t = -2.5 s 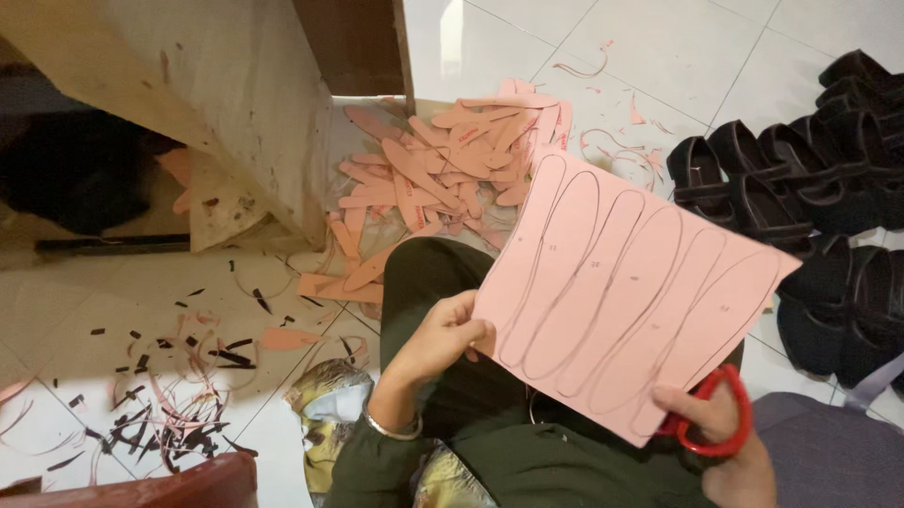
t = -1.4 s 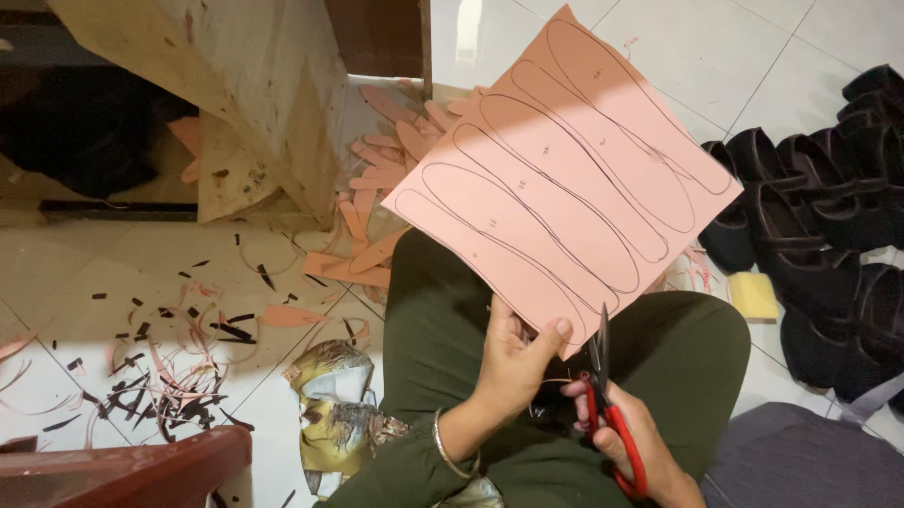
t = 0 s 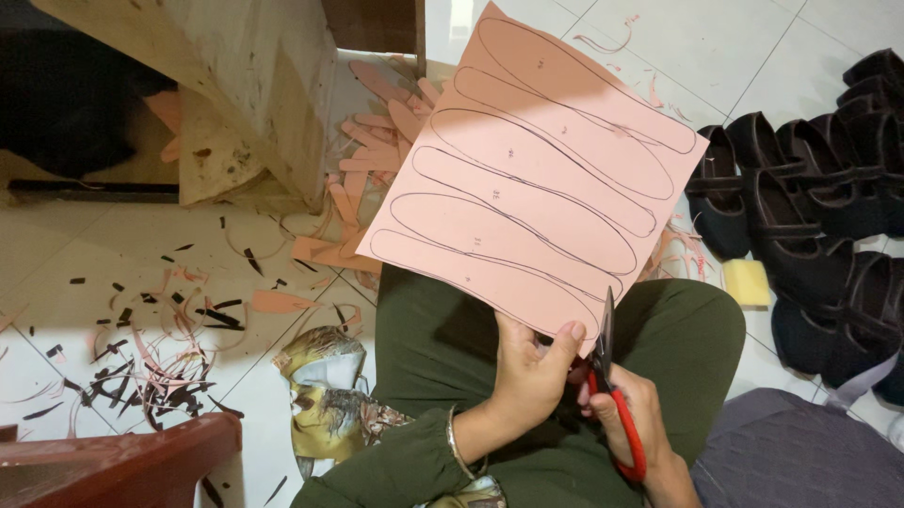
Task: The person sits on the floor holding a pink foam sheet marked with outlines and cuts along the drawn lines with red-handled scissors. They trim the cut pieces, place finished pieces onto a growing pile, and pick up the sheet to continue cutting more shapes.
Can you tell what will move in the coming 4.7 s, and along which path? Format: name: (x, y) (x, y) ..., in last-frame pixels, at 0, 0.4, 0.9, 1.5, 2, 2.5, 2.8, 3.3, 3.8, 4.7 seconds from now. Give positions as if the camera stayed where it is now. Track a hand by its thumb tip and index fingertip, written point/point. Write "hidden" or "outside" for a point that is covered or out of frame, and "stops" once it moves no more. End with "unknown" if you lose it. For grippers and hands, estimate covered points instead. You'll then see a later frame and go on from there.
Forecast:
red-handled scissors: (606, 384) (609, 383) (614, 391) (619, 403) (617, 405) (614, 412) (614, 412) stops
pink foam sheet with outlines: (534, 181) (541, 179) (587, 184) (611, 195) (618, 199) (666, 216) (659, 218) (650, 224) (666, 246) (639, 242)
left hand: (574, 326)/(536, 282) (576, 334)/(546, 294) (582, 338)/(561, 289) (589, 360)/(573, 311) (588, 361)/(577, 312) (591, 378)/(575, 307) (588, 382)/(576, 307) (584, 361)/(571, 299) (581, 360)/(560, 286) (573, 332)/(555, 301)
right hand: (597, 398)/(582, 388) (598, 401)/(588, 390) (609, 414)/(584, 394) (606, 419)/(590, 395) (608, 423)/(592, 413) (613, 430)/(585, 411) (612, 433)/(582, 413) (604, 426)/(585, 428) (606, 425)/(582, 429) (597, 427)/(578, 427)

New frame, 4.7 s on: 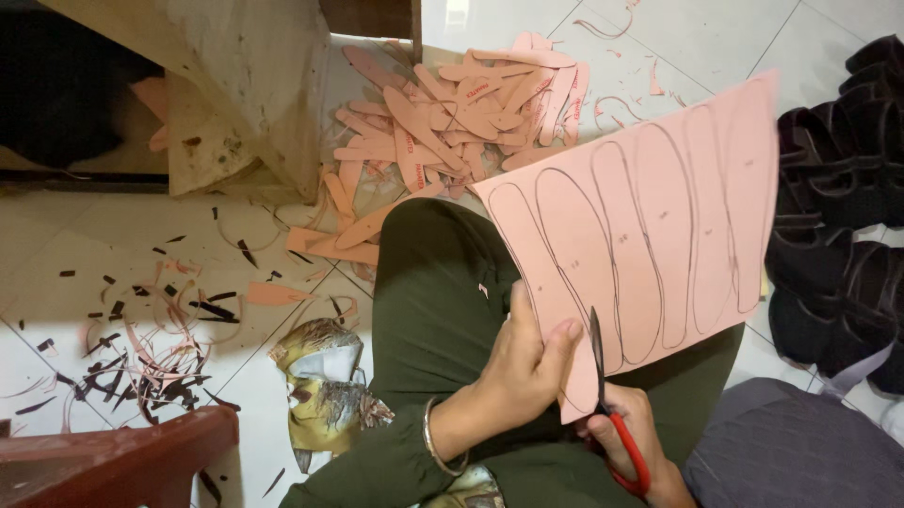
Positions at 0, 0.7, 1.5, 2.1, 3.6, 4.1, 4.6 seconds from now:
red-handled scissors: (605, 404) (609, 411) (605, 409) (643, 404) (613, 387) (631, 376) (608, 384)
pink foam sheet with outlines: (640, 233) (672, 267) (664, 261) (541, 207) (643, 255) (684, 248) (654, 258)
left hand: (572, 324)/(554, 292) (579, 342)/(566, 279) (565, 333)/(553, 265) (507, 265)/(498, 233) (557, 310)/(516, 263) (507, 280)/(541, 269) (572, 312)/(562, 316)
right hand: (595, 417)/(576, 417) (608, 439)/(582, 423) (584, 418)/(594, 422) (628, 439)/(613, 404) (609, 403)/(597, 413) (625, 390)/(614, 410) (616, 408)/(593, 416)

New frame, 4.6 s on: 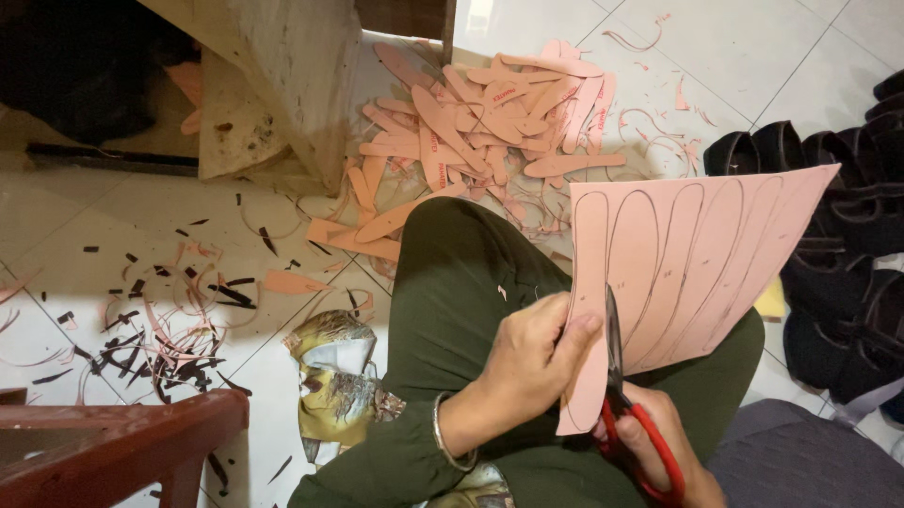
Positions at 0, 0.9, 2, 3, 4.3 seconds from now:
red-handled scissors: (619, 395) (627, 413) (614, 404) (625, 394) (620, 381)
pink foam sheet with outlines: (678, 271) (711, 284) (670, 296) (689, 302) (684, 300)
left hand: (592, 320)/(580, 323) (592, 328)/(594, 334) (584, 312)/(571, 330) (597, 327)/(586, 350) (589, 311)/(577, 343)
right hand: (627, 420)/(601, 426) (629, 439)/(598, 422) (625, 436)/(597, 434) (640, 424)/(588, 409) (626, 408)/(589, 398)

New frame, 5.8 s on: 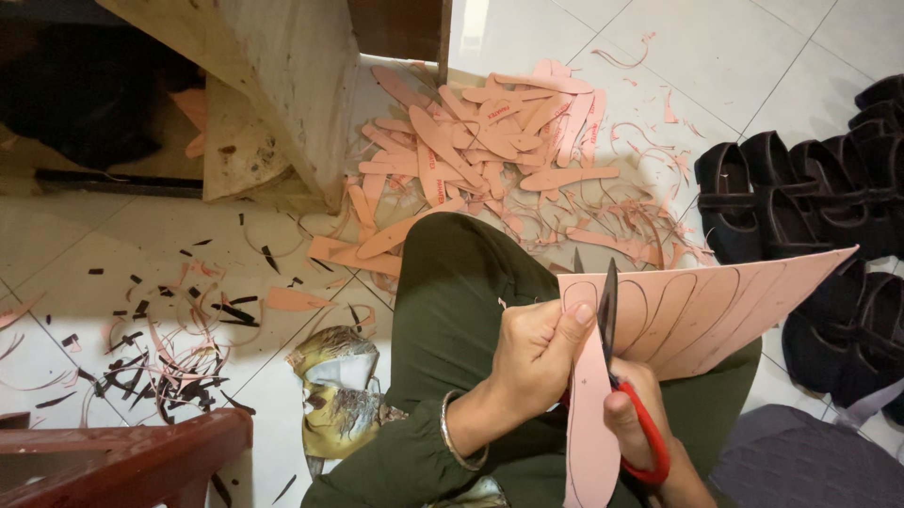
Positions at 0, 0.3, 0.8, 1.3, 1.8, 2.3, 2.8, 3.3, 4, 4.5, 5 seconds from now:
red-handled scissors: (614, 378) (615, 379) (612, 373) (611, 372) (611, 367) (658, 343) (610, 361) (611, 364) (611, 367) (683, 340) (709, 344)
pink foam sheet with outlines: (689, 313) (692, 313) (688, 310) (685, 311) (708, 330) (471, 201) stops
pink foam insole piece: hidden hidden hidden hidden hidden (550, 338) (565, 382) (567, 387) (567, 389) (591, 410) (567, 333)
left hand: (585, 305)/(578, 339) (587, 305)/(576, 337) (584, 296)/(593, 291) (584, 293)/(595, 293) (586, 307)/(599, 301) (569, 277)/(571, 288) (602, 319)/(592, 326) (606, 322)/(594, 335) (606, 324)/(588, 339) (604, 430)/(603, 398) (550, 386)/(581, 299)
right hand: (621, 400)/(587, 396) (616, 404)/(583, 399) (618, 394)/(579, 387) (615, 398)/(577, 386) (603, 389)/(585, 386) (642, 378)/(612, 329) (592, 386)/(581, 355) (593, 373)/(589, 378) (594, 379)/(590, 398) (643, 357)/(638, 361) (663, 341)/(652, 340)

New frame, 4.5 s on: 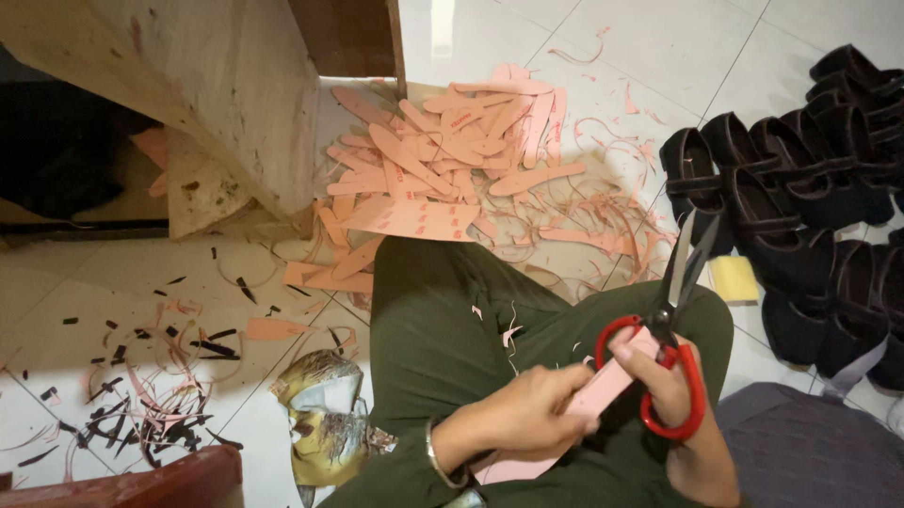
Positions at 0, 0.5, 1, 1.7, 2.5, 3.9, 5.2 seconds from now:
red-handled scissors: (662, 327) (687, 329) (627, 344) (604, 373) (606, 378) (603, 392) (587, 393)
pink foam insole piece: (579, 406) (547, 333) (482, 352) (480, 391) (477, 402) (448, 353) (500, 233)
left hand: (592, 426)/(589, 394) (528, 390)/(553, 299) (574, 347)/(568, 322) (572, 354)/(559, 335) (571, 363)/(554, 344) (580, 356)/(565, 355) (565, 341)/(548, 307)
right hand: (626, 349)/(622, 352) (643, 330)/(634, 330) (611, 370)/(585, 358) (591, 401)/(573, 386) (594, 394)/(587, 405) (584, 411)/(590, 428) (576, 415)/(559, 388)

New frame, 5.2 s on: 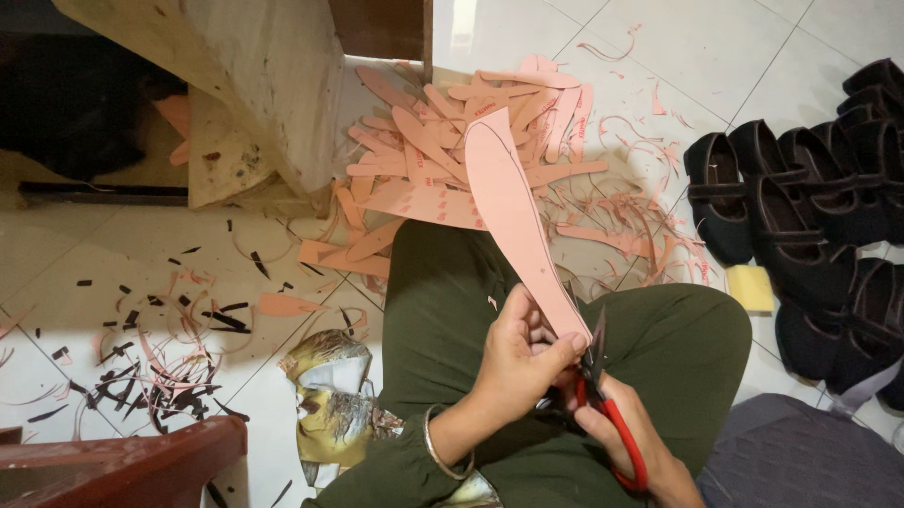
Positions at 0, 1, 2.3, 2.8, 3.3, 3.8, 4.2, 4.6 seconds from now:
red-handled scissors: (593, 392) (600, 391) (609, 403) (614, 408) (620, 412) (625, 421) stops
pink foam insole piece: (520, 226) (552, 228) (563, 272) (566, 290) (560, 295) (559, 315) (549, 318) (561, 333)
left hand: (578, 338)/(563, 303) (572, 331)/(560, 323) (572, 339)/(561, 337) (571, 337)/(562, 334) (571, 340)/(570, 328) (572, 340)/(576, 331) (557, 326)/(563, 324) (569, 342)/(573, 335)
right hand: (582, 414)/(565, 385) (583, 406)/(582, 420) (582, 403)/(575, 410) (580, 407)/(573, 402) (584, 408)/(584, 417) (578, 409)/(573, 411) (576, 415)/(581, 420) (577, 411)/(579, 418)

